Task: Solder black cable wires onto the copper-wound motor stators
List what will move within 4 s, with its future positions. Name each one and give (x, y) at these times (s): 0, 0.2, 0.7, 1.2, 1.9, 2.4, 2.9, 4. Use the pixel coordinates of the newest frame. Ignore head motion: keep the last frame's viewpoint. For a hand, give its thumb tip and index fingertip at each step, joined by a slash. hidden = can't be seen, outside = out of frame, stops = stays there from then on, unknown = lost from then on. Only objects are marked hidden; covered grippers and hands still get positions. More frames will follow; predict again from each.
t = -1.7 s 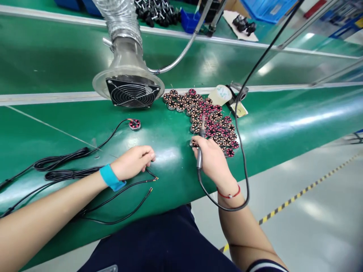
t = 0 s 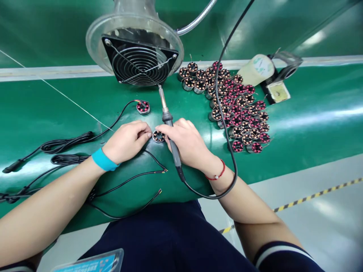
soldering iron: (171, 134) (183, 127) (178, 128) (173, 135) (181, 128) (190, 137) (190, 137) (181, 141)
solder wire: (68, 100) (63, 109) (65, 107) (69, 106) (75, 104) (63, 135) stops
copper-wound stator: (159, 137) (160, 137) (158, 136) (159, 137) (168, 134) stops
left hand: (152, 133)/(148, 138) (155, 136)/(153, 131) (160, 139)/(161, 130) unknown
right hand: (168, 137)/(156, 129) (173, 134)/(164, 118) (168, 131)/(164, 116) (160, 144)/(160, 119) (169, 139)/(169, 111) (171, 140)/(179, 120) (170, 143)/(178, 120) (166, 143)/(169, 125)

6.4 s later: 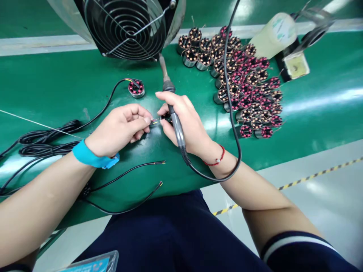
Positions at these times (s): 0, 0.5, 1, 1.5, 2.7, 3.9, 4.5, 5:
soldering iron: (174, 117) (173, 118) (184, 115) (171, 122) (220, 166) (178, 123) (178, 127) (183, 125)
copper-wound stator: (166, 118) (167, 121) (167, 118) (157, 123) stops
bundled black cable: (47, 150) (47, 150) (46, 150) (49, 150) (69, 146) (54, 149) stops
left hand: (152, 122)/(149, 122) (154, 124)/(151, 124) (148, 121)/(148, 124) (150, 125)/(151, 130) (152, 122)/(153, 128) (154, 122)/(153, 125) stops
right hand: (166, 120)/(154, 97) (160, 122)/(153, 100) (170, 125)/(167, 93) (160, 127)/(154, 101) (192, 151)/(196, 147) (167, 124)/(161, 101) (162, 127)/(158, 104) (166, 124)/(164, 99)

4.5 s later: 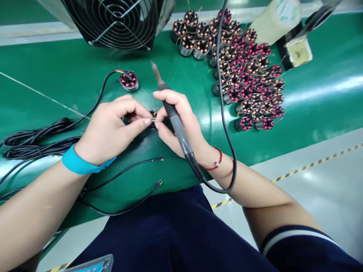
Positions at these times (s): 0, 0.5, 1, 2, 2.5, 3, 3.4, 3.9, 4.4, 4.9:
soldering iron: (175, 121) (180, 119) (193, 121) (228, 137) (188, 122) (172, 111) (179, 109) (174, 112) (167, 111) (165, 109)
copper-wound stator: (153, 118) (153, 118) (153, 118) (153, 118) (153, 118) (153, 118) (153, 118) (157, 122) (166, 110) (163, 116)
bundled black cable: (36, 150) (37, 151) (40, 148) (47, 147) (44, 148) (40, 149) (38, 150) (40, 150) (34, 151) (28, 152)
left hand: (146, 119)/(149, 121) (146, 115)/(150, 121) (146, 111)/(148, 116) (146, 111)/(148, 115) (145, 110)/(148, 114) (146, 112)/(147, 112) (145, 112)/(145, 115) (151, 118)/(152, 120) (142, 112)/(141, 118) (142, 112)/(140, 116)
right hand: (158, 122)/(152, 97) (162, 118)/(159, 91) (174, 111)/(166, 91) (193, 127)/(187, 114) (171, 112)/(157, 93) (164, 112)/(152, 86) (166, 111)/(160, 83) (166, 117)/(154, 87) (156, 116)/(147, 89) (150, 120)/(144, 98)

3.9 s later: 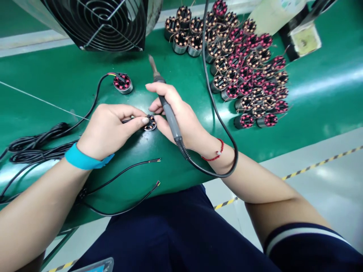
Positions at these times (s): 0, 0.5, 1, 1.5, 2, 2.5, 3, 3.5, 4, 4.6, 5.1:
soldering iron: (168, 112) (161, 112) (158, 109) (172, 111) (184, 111) (188, 105) (190, 106) (195, 97) (191, 109) (177, 127) (175, 122)
copper-wound stator: (150, 123) (154, 112) (146, 119) (112, 89) hidden hidden hidden hidden hidden hidden hidden
red-wound stator: (123, 83) (123, 83) (123, 83) (119, 82) (78, 52) outside outside stops
bundled black cable: (39, 139) (39, 139) (39, 139) (27, 142) (54, 136) (52, 77) (54, 76) outside stops
bundled black cable: (39, 155) (30, 156) (22, 158) (17, 160) (53, 156) (50, 89) (44, 93) outside stops
bundled black cable: (108, 181) (108, 181) (108, 181) (108, 181) (108, 181) (108, 181) (108, 181) (108, 181) (108, 181) (108, 181) (65, 182)
left hand: (145, 119)/(147, 121) (135, 114)/(134, 120) (135, 114)/(134, 118) (109, 93)/(103, 69) (76, 66)/(81, 78) outside (19, 56)/(9, 58) unknown
right hand: (161, 118)/(146, 88) (150, 117)/(139, 91) (144, 121)/(136, 100) (155, 116)/(151, 84) (166, 114)/(161, 81) (177, 103)/(170, 76) (177, 100)/(171, 77) (180, 92)/(178, 74) (173, 106)/(167, 82) (162, 120)/(147, 107) (158, 120)/(146, 105)

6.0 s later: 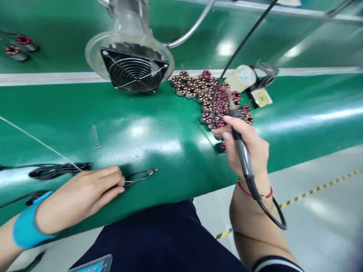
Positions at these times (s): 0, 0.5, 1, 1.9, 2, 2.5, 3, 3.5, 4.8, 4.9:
soldering iron: (240, 145) (214, 125) (173, 130) (171, 133) (170, 133) (173, 135) (175, 133) (169, 134) (163, 135) (167, 135)
solder wire: (43, 144) (59, 127) (26, 103) (49, 102) (50, 103) (50, 105) (51, 105) (56, 107) (60, 105) (54, 108)
copper-wound stator: hidden (205, 119) (155, 134) (149, 137) (149, 138) (149, 138) (148, 137) (148, 139) (153, 142) (153, 142)
left hand: (121, 185)/(121, 188) (137, 158)/(133, 164) (152, 136)/(148, 126) (148, 141)/(152, 133) (148, 142)/(153, 134) (150, 142)/(153, 134) (150, 141)/(153, 134) (152, 144)/(156, 136) (153, 146)/(155, 139) (151, 142)/(151, 134)
right hand: (223, 134)/(220, 118) (207, 128)/(204, 116) (169, 134)/(158, 118) (158, 135)/(158, 117) (158, 136)/(157, 118) (163, 135)/(159, 120) (163, 136)/(161, 118) (156, 139)/(155, 121) (158, 136)/(150, 130) (161, 135)/(151, 125)

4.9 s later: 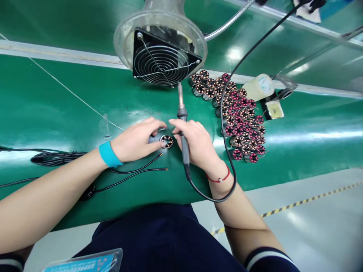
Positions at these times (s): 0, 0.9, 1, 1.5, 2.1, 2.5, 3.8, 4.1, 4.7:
soldering iron: (184, 136) (191, 136) (196, 135) (181, 139) (177, 139) (196, 134) (199, 144) stops
solder wire: (68, 90) (75, 100) (74, 101) (76, 102) (84, 100) (79, 103) (93, 95) stops
copper-wound stator: (166, 141) (167, 141) (167, 141) (167, 141) (169, 141) (174, 138) stops
bundled black cable: (58, 158) (58, 158) (58, 158) (58, 158) (58, 158) (68, 159) (90, 152) (89, 153) (75, 158)
left hand: (164, 141)/(164, 132) (159, 138)/(154, 143) (159, 138)/(153, 142) (158, 138)/(153, 143) (163, 137)/(162, 142) (154, 155)/(152, 156) (163, 145)/(159, 153) (161, 152)/(158, 162) (165, 146)/(160, 150)
right hand: (177, 136)/(169, 124) (177, 135)/(180, 116) (180, 138)/(183, 117) (174, 140)/(168, 125) (164, 147)/(164, 127) (179, 138)/(184, 117) (175, 142)/(188, 122) (174, 146)/(188, 123) (180, 142)/(188, 123)

